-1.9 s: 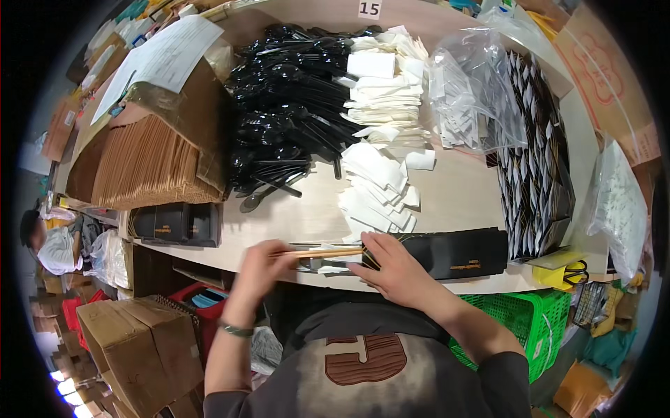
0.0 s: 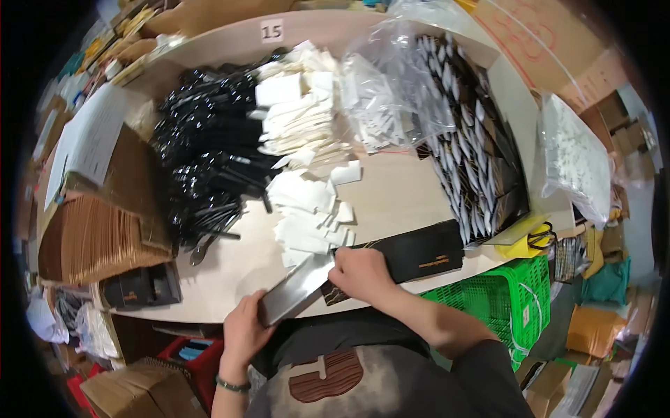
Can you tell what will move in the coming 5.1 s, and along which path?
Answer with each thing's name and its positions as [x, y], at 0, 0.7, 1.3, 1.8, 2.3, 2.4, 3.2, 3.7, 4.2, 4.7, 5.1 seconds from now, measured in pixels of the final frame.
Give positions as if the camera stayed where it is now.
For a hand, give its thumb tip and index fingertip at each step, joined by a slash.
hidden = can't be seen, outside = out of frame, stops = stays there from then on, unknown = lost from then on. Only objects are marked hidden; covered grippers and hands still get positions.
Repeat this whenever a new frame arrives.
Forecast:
metal scoop tray: [296, 287] [293, 288] [278, 289] [278, 289] [278, 289] [278, 289] [278, 289] [278, 289] [278, 289] [293, 263] [391, 303]
black paper sleeve: [400, 258] [379, 267] [379, 267] [379, 267] [379, 267] [379, 267] [386, 262] [392, 260] [391, 263] [475, 182] hidden
black paper sleeve: hidden hidden hidden hidden hidden hidden hidden hidden hidden [398, 270] [408, 257]
black plastic spoon: [206, 246] [206, 246] [206, 246] [216, 239] [227, 232] [253, 263] [288, 290] [288, 290] hidden hidden hidden
folded white napkin: hidden hidden hidden [322, 227] [283, 286] [283, 287] [294, 277] [294, 277] hidden hidden hidden
small white toothpick packet: hidden [396, 159] [394, 180] [332, 215] [287, 287] [286, 288] [291, 284] hidden hidden hidden hidden
left hand: [278, 320]/[267, 289] [267, 302]/[255, 280] [231, 295]/[227, 281] [221, 241]/[218, 232] [226, 252]/[226, 243] [238, 275]/[241, 266] [113, 233]/[113, 227] [227, 300]/[228, 297] [319, 296]/[306, 272] [270, 294]/[260, 287] [346, 331]/[348, 302]
right hand: [333, 271]/[342, 270] [401, 154]/[401, 150] [393, 191]/[398, 187] [326, 230]/[334, 225] [302, 290]/[301, 284] [308, 283]/[302, 274] [327, 300]/[309, 287] [342, 292]/[317, 284] [326, 299]/[318, 280] [369, 215]/[382, 205] [348, 297]/[344, 279]

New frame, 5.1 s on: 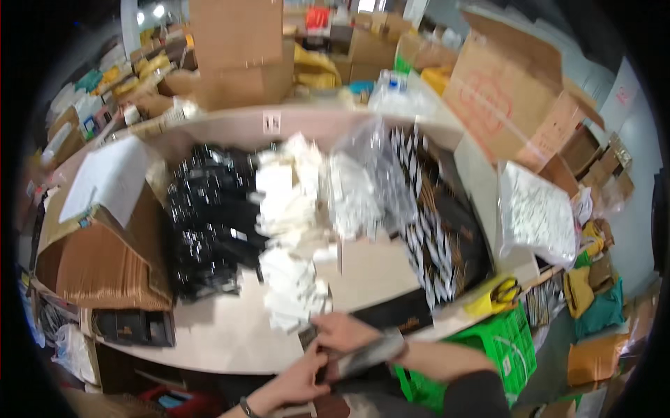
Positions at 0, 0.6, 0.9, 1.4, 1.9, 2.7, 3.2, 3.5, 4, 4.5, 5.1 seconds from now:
metal scoop tray: [364, 357] [289, 353] [286, 350] [270, 351] stops
black paper sleeve: [377, 319] [371, 320] [363, 326] [363, 326] [363, 326] [363, 326] [363, 326] [373, 326] [371, 323] [371, 329] [366, 325]
black plastic spoon: hidden hidden hidden hidden [214, 295] [244, 328] [259, 343] [269, 353] [269, 353] [269, 353] [280, 354]
small white toothpick packet: hidden hidden hidden [335, 252] [273, 350] hidden hidden hidden hidden hidden hidden
left hand: [325, 384]/[326, 360] [267, 375]/[266, 348] [286, 369]/[274, 337] [215, 330]/[212, 314] [216, 312]/[214, 296] [245, 339]/[245, 334] [262, 356]/[258, 351] [113, 273]/[112, 266] [125, 271]/[123, 267] [110, 283]/[105, 276] [242, 354]/[239, 353]
right hand: [326, 355]/[323, 340] [312, 339]/[320, 339] [332, 261]/[342, 247] [346, 260]/[346, 252] [323, 297]/[327, 290] [293, 359]/[290, 351] [301, 365]/[285, 354] [292, 365]/[275, 352] [303, 363]/[288, 349] [309, 370]/[292, 355] [302, 361]/[292, 346]

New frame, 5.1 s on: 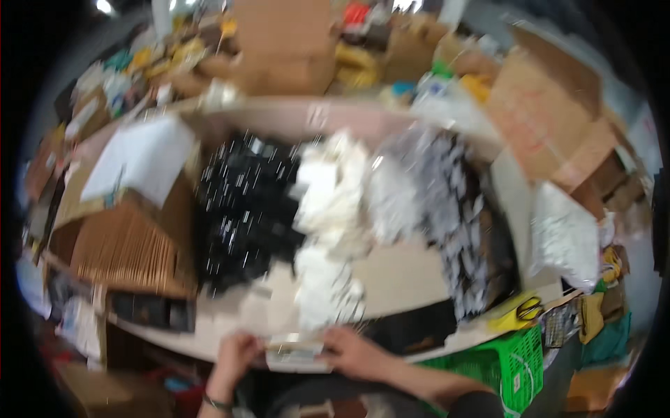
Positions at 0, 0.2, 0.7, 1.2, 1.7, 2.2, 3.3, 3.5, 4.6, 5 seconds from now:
metal scoop tray: [297, 356] [297, 356] [309, 350] [247, 242] [238, 279] [390, 339] [390, 347] [391, 351] [296, 344] [296, 344]
black paper sleeve: [398, 331] [399, 335] [401, 326] [497, 173] [494, 223] hidden hidden hidden hidden hidden
black paper sleeve: hidden hidden hidden [401, 329] [401, 329] [415, 323] [399, 326] [401, 326] [385, 333] [385, 333]
pair of wooden chopsticks: [293, 341] [308, 332] hidden hidden hidden hidden hidden hidden hidden hidden
left hand: [266, 345]/[263, 344] [291, 339]/[274, 329] [308, 354]/[301, 327] [237, 296]/[225, 285] [246, 327]/[239, 318] [349, 378]/[350, 353] [341, 383]/[338, 360] [341, 384]/[341, 362] [331, 301]/[345, 273] [275, 296]/[277, 275]
right hand: [327, 360]/[320, 344] [330, 362]/[325, 343] [330, 354]/[317, 341] [434, 177]/[442, 170] [507, 236]/[509, 231] [362, 360]/[362, 334] [389, 356]/[386, 334] [360, 351]/[360, 330] [402, 235]/[399, 225] [399, 266]/[401, 255]

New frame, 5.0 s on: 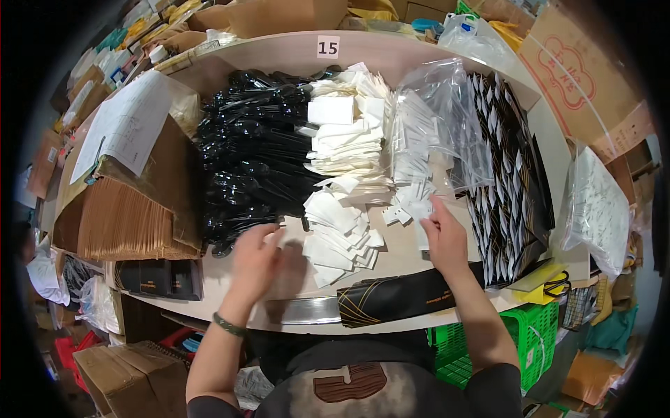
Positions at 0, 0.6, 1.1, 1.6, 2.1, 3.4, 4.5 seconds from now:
metal scoop tray: [304, 311] [304, 311] [304, 311] [304, 311] [304, 311] [298, 305] [317, 303]
black paper sleeve: [401, 298] [401, 298] [401, 298] [411, 301] [410, 297] [429, 298] hidden
black plastic spoon: hidden [248, 231] [278, 279] [300, 305] [300, 305] hidden hidden
folded white napkin: hidden [315, 260] [299, 311] [313, 297] [313, 297] hidden hidden
left hand: [282, 255]/[283, 232] [247, 240]/[246, 234] [268, 294]/[268, 286] [252, 274]/[248, 271] [125, 221]/[126, 216] [287, 308]/[284, 302] [291, 335]/[282, 312]
right hand: [421, 220]/[423, 208] [326, 272]/[331, 264] [310, 310]/[299, 302] [344, 320]/[328, 311] [348, 322]/[336, 306] [325, 325]/[322, 313] [359, 299]/[366, 299]

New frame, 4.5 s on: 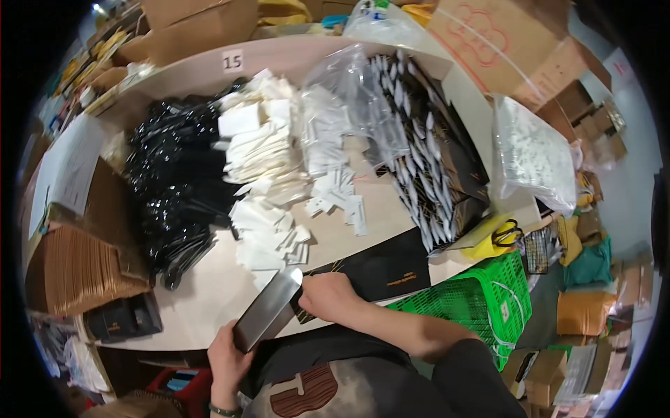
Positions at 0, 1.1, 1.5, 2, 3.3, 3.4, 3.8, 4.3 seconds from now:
black paper sleeve: [368, 272] [338, 286] [338, 286] [335, 288] [355, 274] [351, 278] [344, 285] [351, 280]
pair of wooden chopsticks: hidden hidden hidden hidden [75, 283] [170, 290] [274, 307] hidden
black plastic spoon: hidden hidden [194, 257] [259, 320] [269, 312] [269, 312] [269, 319] hidden
folded white napkin: hidden hidden [269, 310] [281, 302] [281, 302] [281, 302] [275, 304] hidden
left hand: [252, 346]/[236, 324] [192, 268]/[190, 260] [194, 270]/[190, 260] [249, 319]/[249, 313] [105, 321]/[103, 312] [174, 326]/[173, 321] [247, 314]/[240, 310] [284, 302]/[284, 296]
right hand: [305, 295]/[312, 293] [279, 215]/[281, 216] [279, 306]/[277, 303] [300, 311]/[301, 298] [316, 321]/[292, 309] [320, 318]/[298, 307] [306, 322]/[284, 313] [302, 324]/[296, 314]

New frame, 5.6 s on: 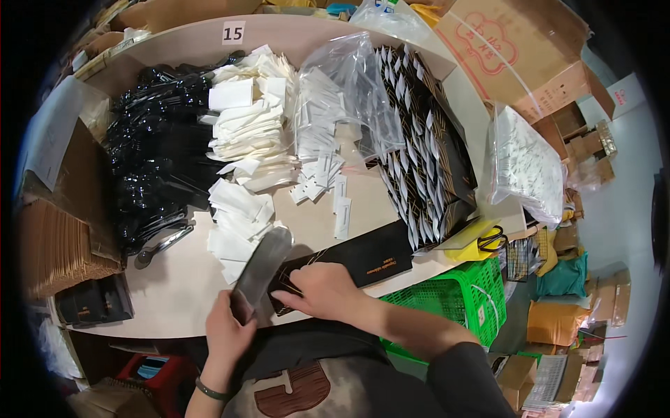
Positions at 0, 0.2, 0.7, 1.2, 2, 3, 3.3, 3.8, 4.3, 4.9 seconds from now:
metal scoop tray: [261, 274] [255, 290] [256, 315] [235, 307] stops
black paper sleeve: hidden hidden hidden [465, 158] [209, 202] [173, 186] [182, 195] [125, 367] [196, 398] [183, 392]
black paper sleeve: [351, 261] [351, 265] [352, 275] [351, 272] [337, 251] stops
pair of wooden chopsticks: hidden hidden hidden hidden hidden [229, 290] [243, 301] [183, 414] [155, 411] hidden
left hand: [256, 324]/[242, 303] [240, 330]/[223, 305] [244, 343]/[237, 297] [291, 303]/[291, 278] [173, 149]/[231, 155] [153, 166]/[189, 145] [159, 172]/[197, 155] [105, 361]/[108, 341] [183, 400]/[184, 393] [162, 388]/[165, 376]
right hand: [283, 297]/[299, 285] [283, 295]/[301, 290] [283, 306]/[287, 304] [461, 156]/[468, 145] [257, 279]/[251, 258] [275, 328]/[277, 323] [288, 345]/[287, 338] [235, 414]/outside [178, 400]/[167, 413] [74, 232]/[68, 234]

